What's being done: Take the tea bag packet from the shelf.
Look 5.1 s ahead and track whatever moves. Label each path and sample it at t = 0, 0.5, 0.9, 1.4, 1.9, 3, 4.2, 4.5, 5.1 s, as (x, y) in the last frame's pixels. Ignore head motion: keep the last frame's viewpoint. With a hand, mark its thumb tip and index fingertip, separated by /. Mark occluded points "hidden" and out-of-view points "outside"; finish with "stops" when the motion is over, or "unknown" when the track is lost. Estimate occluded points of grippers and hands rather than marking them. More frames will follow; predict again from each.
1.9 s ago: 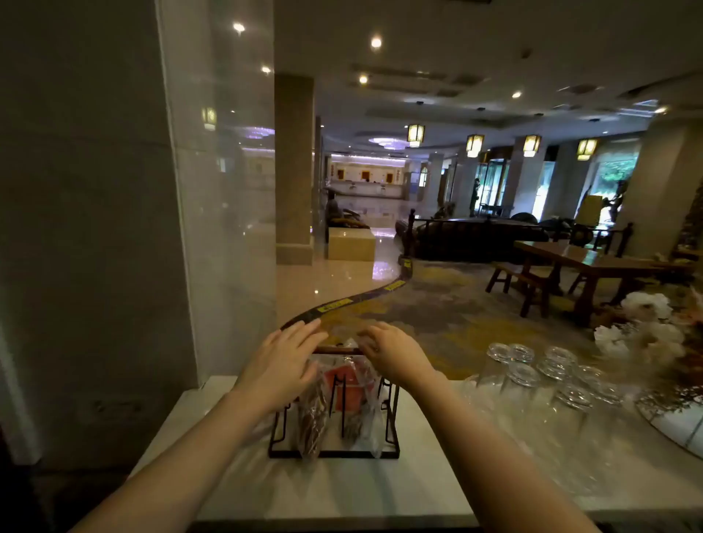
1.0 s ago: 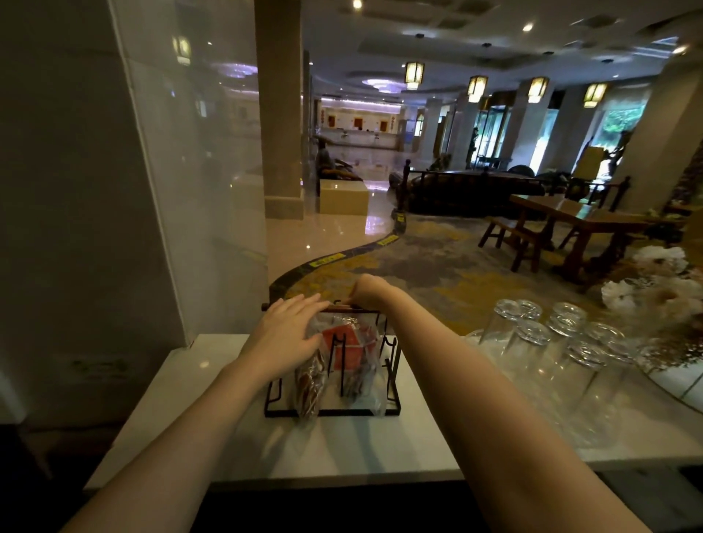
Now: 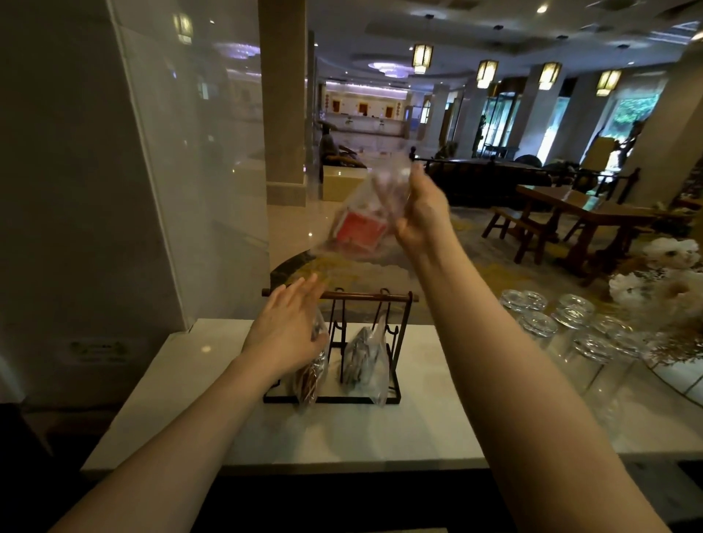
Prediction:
clear plastic bag for red tea bags: (365, 218) (334, 335) (306, 339) (286, 350) (262, 373) (240, 422) (272, 423) (284, 417) outside
clear plastic bag for grey tea bags: (365, 360) (365, 360) (365, 360) (360, 360) (355, 356) (228, 469) (250, 477) (266, 487) outside
clear plastic bag for brown tea bags: (311, 374) (311, 374) (311, 374) (311, 374) (311, 374) (311, 374) (364, 449) (400, 492) outside
left hand: (331, 327)/(323, 276) (313, 271)/(342, 279) (304, 284)/(312, 286) (293, 310)/(305, 303) (293, 334)/(294, 338) (268, 367)/(274, 369) (281, 378)/(283, 388) (269, 375)/(285, 381) outside
right hand: (407, 167)/(387, 170) (339, 249)/(348, 275) (379, 267)/(373, 285) (365, 357)/(374, 357) (371, 336)/(362, 326) (306, 346)/(308, 352) (377, 396)/(388, 398) (438, 446)/(437, 435) outside

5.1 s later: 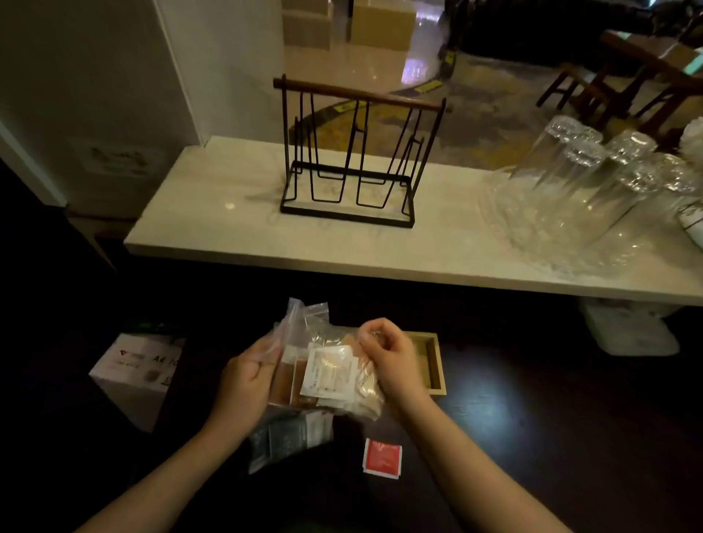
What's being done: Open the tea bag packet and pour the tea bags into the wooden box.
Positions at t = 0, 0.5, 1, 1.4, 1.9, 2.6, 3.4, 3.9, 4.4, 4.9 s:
clear plastic bag for red tea bags: (288, 335) (311, 396) (291, 408) (273, 418) stops
clear plastic bag for grey tea bags: (288, 434) (296, 463) (305, 488) stops
clear plastic bag for brown tea bags: (330, 368) (342, 427) (356, 434) (374, 421) (364, 433) (358, 442) (353, 438) (353, 439) (355, 436) (351, 441)
left hand: (285, 338)/(299, 324) (305, 400)/(303, 402) (321, 421)/(301, 392) (351, 395)/(352, 407) (353, 413)/(353, 426) (363, 419)/(355, 425) (357, 388)/(354, 404) (358, 389)/(354, 407) (355, 394)/(352, 410) (351, 390)/(351, 409)
right hand: (360, 337)/(357, 338) (370, 396)/(362, 402) (388, 407)/(378, 410) (391, 394)/(384, 402) (360, 397)/(355, 406) (351, 394)/(347, 393) (350, 400)/(348, 374) (346, 400)/(346, 381) (362, 396)/(351, 392) (356, 390)/(353, 394)

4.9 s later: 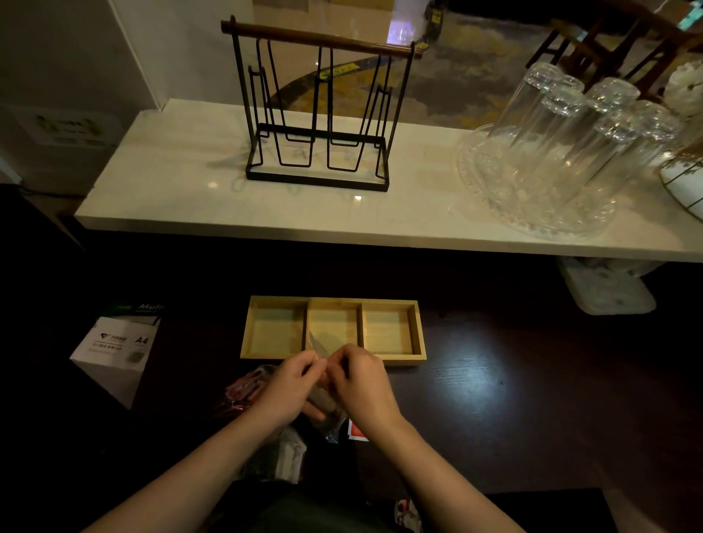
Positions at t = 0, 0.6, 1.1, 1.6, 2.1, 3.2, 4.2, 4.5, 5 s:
clear plastic bag for brown tea bags: (326, 407) (328, 392) (321, 400) (316, 309) (344, 289) (389, 267) (404, 277) (446, 321) (441, 333)
left hand: (326, 358)/(326, 376) (303, 354)/(284, 373) (308, 352)/(308, 373) (271, 306)/(297, 306) (294, 259)/(289, 287) (354, 226)/(344, 249) (340, 253)/(336, 264) (311, 348)/(296, 346) (307, 431)/(293, 353)
right hand: (331, 358)/(328, 362) (380, 356)/(368, 350) (315, 362)/(314, 352) (351, 260)/(341, 244) (405, 277)/(406, 278) (432, 283)/(427, 282) (458, 292)/(453, 293) (486, 350)/(482, 357) (463, 362)/(475, 372)

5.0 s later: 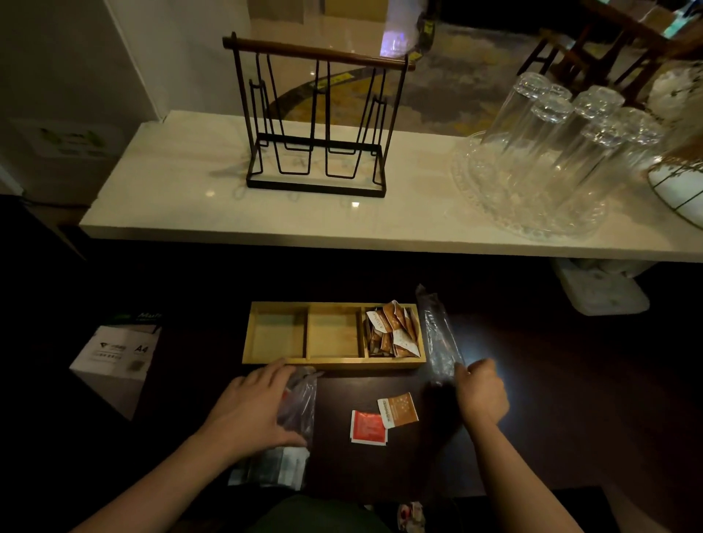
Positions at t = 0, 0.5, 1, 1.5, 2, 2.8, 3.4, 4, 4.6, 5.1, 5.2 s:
clear plastic bag for grey tea bags: (272, 462) (273, 441) (279, 398) (278, 399) (301, 415) (303, 416) (304, 426) (312, 414) (309, 407) (319, 392) (323, 392)
left hand: (310, 434)/(294, 358) (271, 367)/(262, 374) (277, 380)/(277, 372) (278, 377)/(290, 380) (290, 398)/(298, 394) (301, 381)/(301, 384) (294, 372)/(306, 379) (297, 369)/(297, 388) (299, 380)/(295, 394) (286, 372)/(269, 395) (295, 370)/(284, 393)
right hand: (462, 363)/(474, 374) (397, 351)/(395, 349) (286, 363)/(285, 350) (286, 371)/(287, 367) (286, 398)/(274, 379) (295, 381)/(291, 367) (292, 387)/(284, 361) (302, 371)/(299, 368) (321, 367)/(317, 373) (373, 363)/(364, 355) (374, 355)/(361, 344)

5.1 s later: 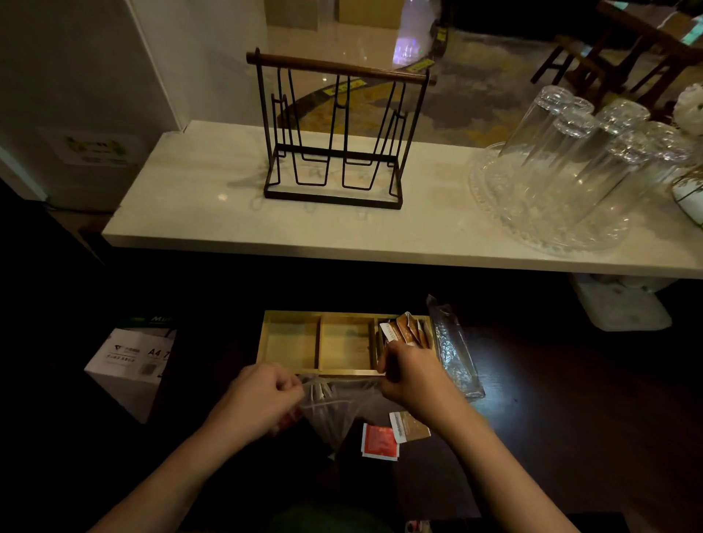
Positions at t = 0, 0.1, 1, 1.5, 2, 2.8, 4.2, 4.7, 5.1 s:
clear plastic bag for red tea bags: (247, 419) (247, 419) (247, 419) (247, 419) (247, 419) (247, 419) (322, 433) (314, 429) (315, 438)
clear plastic bag for grey tea bags: (335, 409) (340, 409) (286, 335) (263, 305) (295, 306) (344, 299) (475, 373) stops
left hand: (301, 386)/(285, 410) (310, 384)/(299, 408) (252, 341)/(264, 344) (209, 263)/(206, 293) (247, 241)/(243, 265) (280, 270)/(271, 290) (300, 373)/(298, 391) (278, 382)/(276, 382) (312, 392)/(302, 410)
right hand: (388, 378)/(379, 370) (389, 371)/(377, 359) (310, 260)/(319, 266) (341, 290)/(342, 289) (354, 302)/(355, 302) (414, 302)/(417, 305) (341, 360)/(337, 360) (324, 405)/(315, 395) (308, 402)/(304, 395)

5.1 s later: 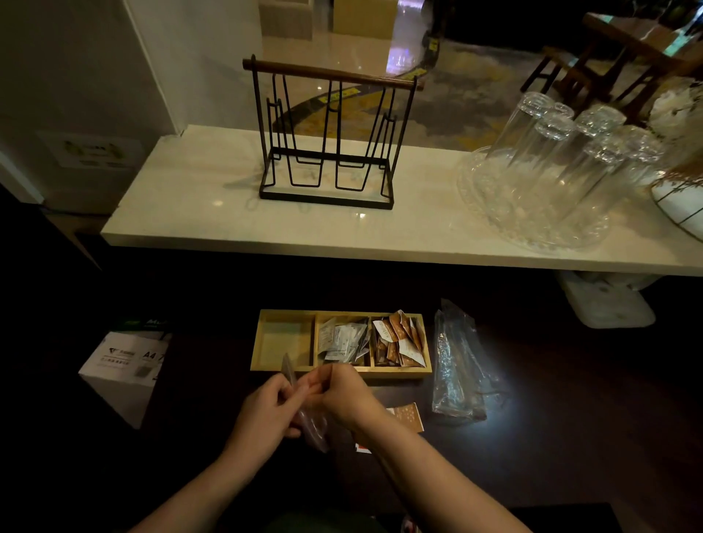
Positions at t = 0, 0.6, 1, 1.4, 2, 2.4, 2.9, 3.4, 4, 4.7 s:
clear plastic bag for red tea bags: (308, 412) (310, 410) (302, 413) (303, 411) (302, 400) (298, 397) (276, 409) (254, 354) (210, 304) (227, 302)
left hand: (307, 385)/(296, 403) (292, 383)/(298, 394) (292, 371)/(305, 377) (291, 374)/(299, 387) (286, 378)/(288, 390) (279, 373)/(271, 390) (274, 374)/(270, 395) (231, 360)/(238, 370) (137, 269)/(137, 278) (192, 245)/(186, 253)
right hand: (303, 395)/(298, 389) (290, 394)/(290, 392) (294, 380)/(293, 378) (291, 383)/(301, 377) (305, 379)/(304, 374) (310, 378)/(307, 359) (277, 387)/(272, 369) (266, 307)/(270, 300) (285, 298)/(279, 291) (286, 303)/(281, 301)

